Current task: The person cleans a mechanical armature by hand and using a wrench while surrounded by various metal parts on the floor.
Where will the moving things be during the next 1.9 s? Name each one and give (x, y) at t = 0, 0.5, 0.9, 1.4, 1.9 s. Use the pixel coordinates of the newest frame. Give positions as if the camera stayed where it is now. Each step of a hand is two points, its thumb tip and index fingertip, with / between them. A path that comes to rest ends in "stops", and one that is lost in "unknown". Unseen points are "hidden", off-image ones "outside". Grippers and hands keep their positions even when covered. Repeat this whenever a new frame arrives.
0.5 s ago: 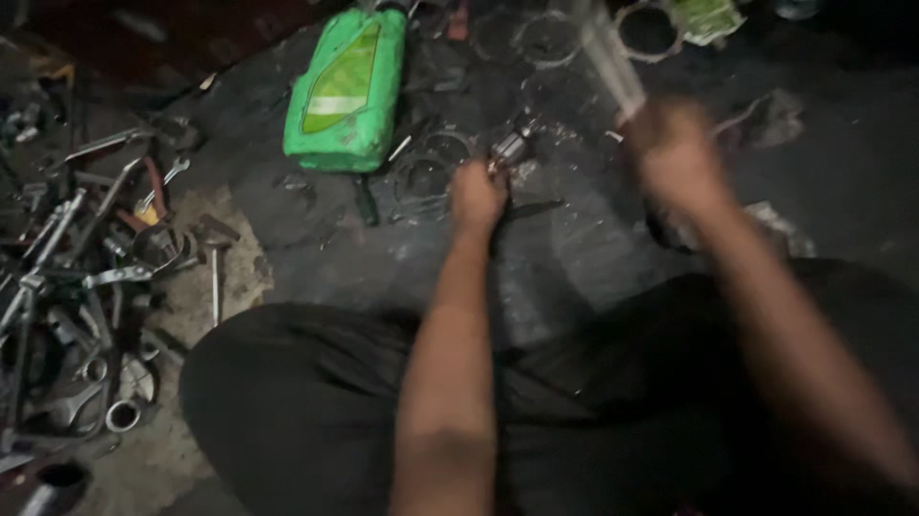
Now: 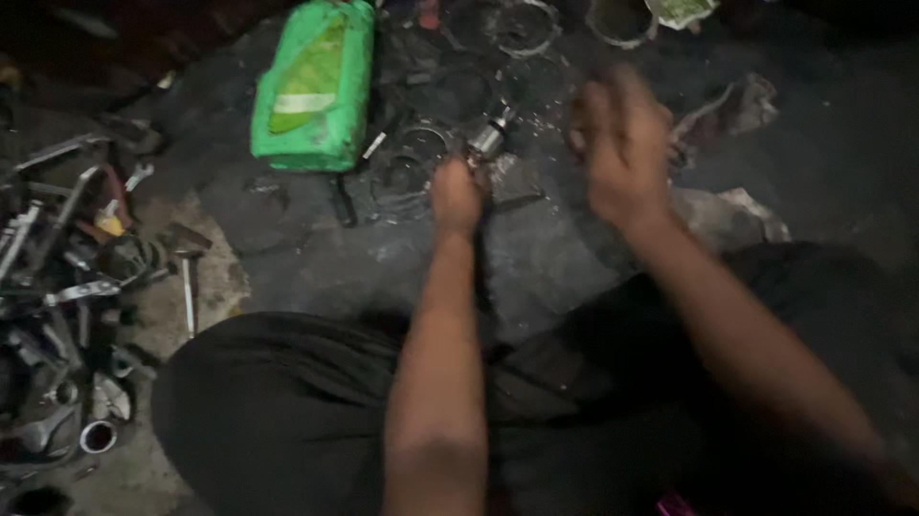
large metal wrench: (620, 86) (604, 129) (527, 141) (519, 127) (707, 53)
left hand: (481, 170)/(466, 143) (482, 163)/(469, 164) (483, 174)/(464, 144) (485, 176)/(466, 144) (484, 179)/(467, 151)
right hand: (579, 135)/(580, 143) (555, 185)/(564, 192) (562, 183)/(570, 202) (565, 163)/(579, 169) (626, 139)/(610, 154)

